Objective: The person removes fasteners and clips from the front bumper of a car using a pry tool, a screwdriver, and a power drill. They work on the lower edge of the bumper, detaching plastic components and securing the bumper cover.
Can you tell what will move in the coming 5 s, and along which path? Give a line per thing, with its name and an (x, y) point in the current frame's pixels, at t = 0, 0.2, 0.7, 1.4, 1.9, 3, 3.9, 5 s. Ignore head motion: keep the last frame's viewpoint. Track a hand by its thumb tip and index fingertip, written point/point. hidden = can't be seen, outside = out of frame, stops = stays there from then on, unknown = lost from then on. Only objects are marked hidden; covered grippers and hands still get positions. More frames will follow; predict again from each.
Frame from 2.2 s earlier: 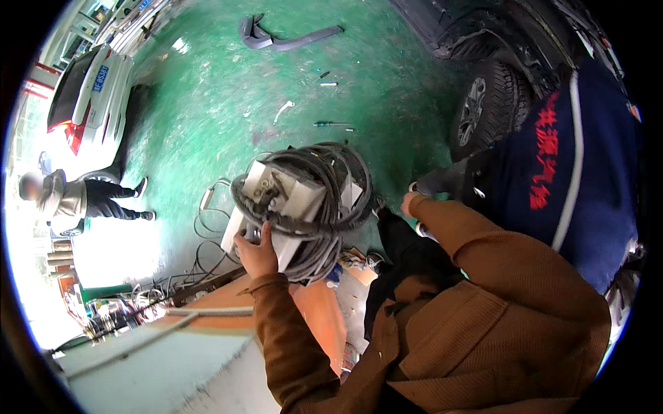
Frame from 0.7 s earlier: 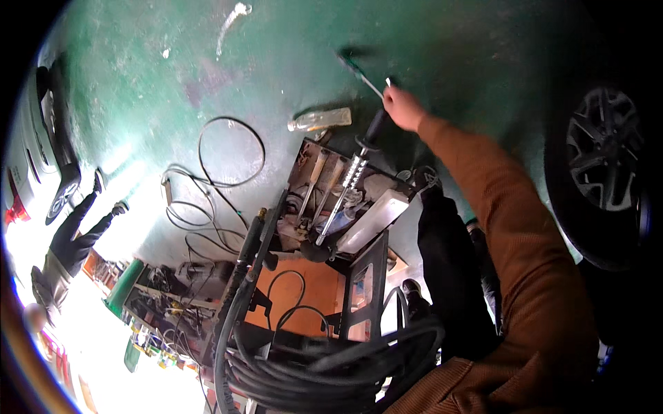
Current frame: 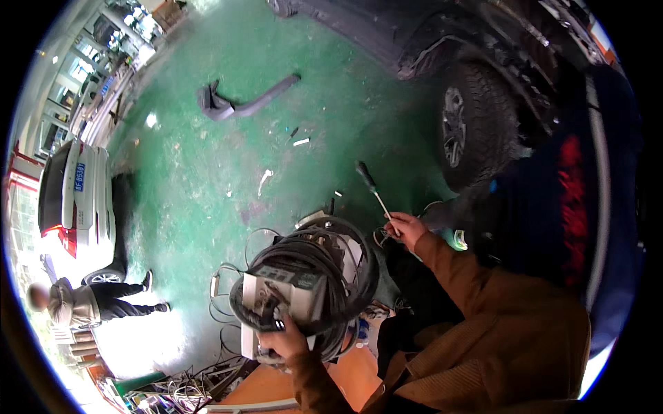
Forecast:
green-handled screwdriver: (377, 196) (438, 254) (509, 331) (540, 370) (597, 339) hidden hidden hidden
left hand: (287, 317)/(258, 332) (280, 307)/(249, 323) (437, 316)/(409, 308) (547, 303)/(533, 304) (587, 273)/(577, 279) (624, 171)/(622, 173) unknown
right hand: (395, 221)/(389, 224) (431, 250)/(407, 257) (482, 369)/(481, 359) (516, 364)/(509, 368) (564, 342)/(562, 341) (635, 197)/(633, 193) unknown

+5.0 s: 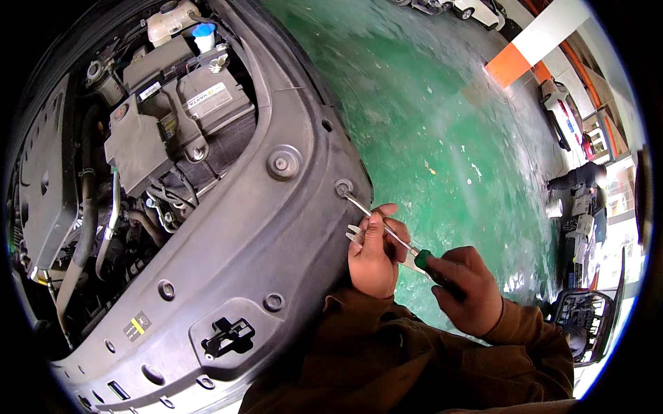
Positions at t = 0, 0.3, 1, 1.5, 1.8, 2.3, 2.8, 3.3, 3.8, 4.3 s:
right hand: (442, 288)/(432, 257) (434, 290)/(426, 249) (435, 279)/(426, 240) (439, 272)/(427, 235) (441, 279)/(423, 241) (437, 280)/(422, 244) (439, 283)/(426, 242) (437, 277)/(432, 241) (431, 283)/(427, 244) (428, 282)/(423, 244)

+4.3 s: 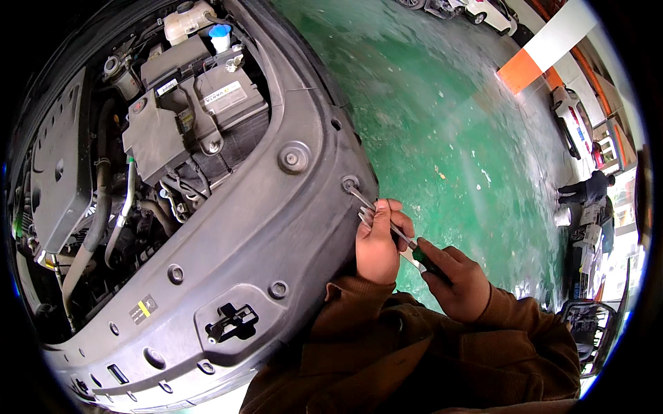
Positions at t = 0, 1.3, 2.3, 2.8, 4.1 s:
green-handled screwdriver: (410, 242) (442, 332) (388, 247) stops
flat metal forked pry tool: (399, 246) (417, 263) (381, 206) (372, 203) (373, 202)
left hand: (382, 202)/(397, 206) (440, 339)/(443, 330) (372, 207)/(392, 222) (371, 204)/(388, 214) (366, 202)/(386, 209)
right hand: (429, 278)/(425, 240) (443, 242)/(435, 230) (394, 222)/(379, 208) (385, 212)/(385, 211) (381, 215)/(366, 192)

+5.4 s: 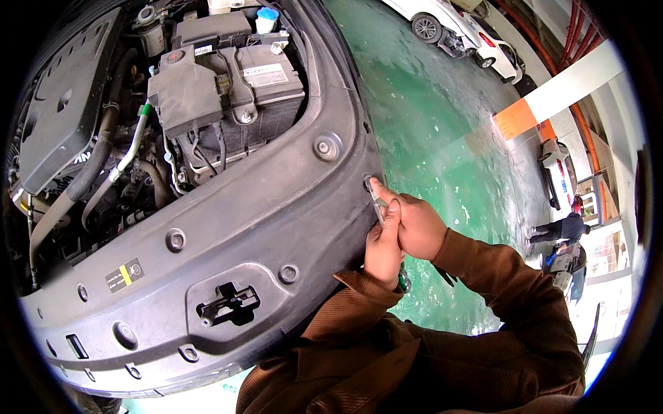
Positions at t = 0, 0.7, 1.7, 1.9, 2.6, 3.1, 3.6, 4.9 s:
green-handled screwdriver: (394, 248) (401, 249) (379, 319) (371, 324) (342, 349) (365, 208) (350, 200) (336, 196)
flat metal forked pry tool: (394, 217) (437, 246) (402, 227) (383, 239) (367, 358) (398, 319) (360, 242) (353, 235)
round black plastic clip: (370, 184) (424, 231) hidden hidden hidden hidden hidden hidden
left hand: (390, 205)/(405, 226) (418, 226)/(423, 228) (356, 317)/(351, 307) (343, 320)/(343, 308) (288, 377)/(308, 369) (353, 309)/(358, 301) (325, 220)/(331, 207) (320, 219)/(317, 209)
right hand: (387, 215)/(377, 182) (433, 254)/(429, 223) (406, 227)/(392, 224) (390, 238)/(373, 235) (386, 327)/(356, 319) (402, 184)/(375, 178) (401, 165)/(366, 169) (377, 157)/(339, 174)

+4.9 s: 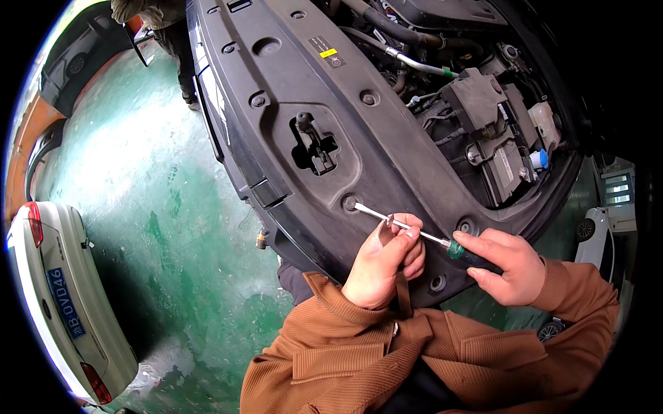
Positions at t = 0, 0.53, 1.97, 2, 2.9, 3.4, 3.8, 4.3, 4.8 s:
green-handled screwdriver: (437, 240) (438, 235) (438, 238) (437, 238) (296, 295) (388, 284) (392, 274) (404, 269) (407, 264)
flat metal forked pry tool: (398, 267) (400, 266) (397, 271) (397, 272) (495, 242) (409, 213) (399, 210) (400, 215) (404, 210)
left hand: (413, 229)/(421, 226) (413, 228)/(422, 220) (407, 221)/(418, 220) (406, 220)/(417, 220) (210, 250)/(265, 294) (408, 226)/(402, 248) (407, 208)/(401, 244) (397, 201)/(427, 188) (404, 202)/(428, 184)
right hand: (476, 272)/(460, 235) (478, 268)/(461, 231) (489, 258)/(470, 217) (496, 252)/(474, 212) (515, 269)/(504, 228) (445, 237)/(426, 207) (440, 228)/(420, 203) (432, 234)/(412, 208) (441, 228)/(417, 200)

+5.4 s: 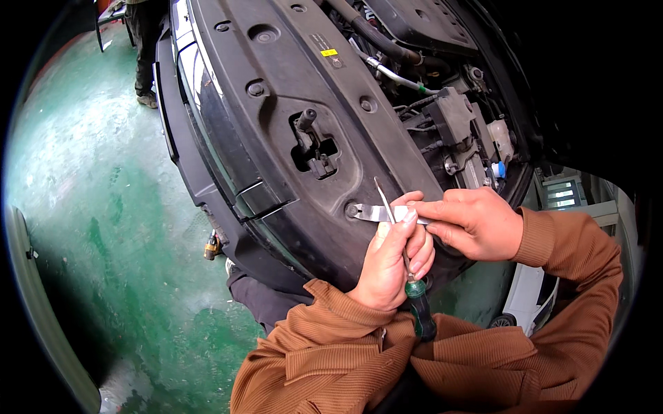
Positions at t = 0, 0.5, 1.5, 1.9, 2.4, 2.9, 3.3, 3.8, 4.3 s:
green-handled screwdriver: (408, 269) (392, 291) (322, 159) (324, 156) (325, 153) (297, 203) (348, 237) (257, 300) (309, 316)
flat metal forked pry tool: (404, 215) (409, 212) (395, 213) (393, 213) (391, 211) (392, 215) (442, 209) (419, 270) (341, 312)
round black plastic clip: (352, 210) (352, 210) (349, 206) (347, 205) (346, 204) (353, 207) (416, 195) hidden hidden
left hand: (405, 211)/(420, 196) (408, 229)/(409, 234) (327, 203)/(313, 185) (328, 203)/(305, 192) (327, 200)/(306, 190) (338, 204)/(324, 195) (400, 187)/(384, 198) (231, 234)/(248, 243) (296, 253)/(312, 260)
right hand: (436, 229)/(418, 207) (429, 226)/(413, 208) (410, 224)/(395, 205) (411, 224)/(396, 206) (409, 224)/(396, 206) (410, 226)/(396, 207) (463, 231)/(455, 204) (415, 301)/(414, 277) (345, 335)/(342, 325)

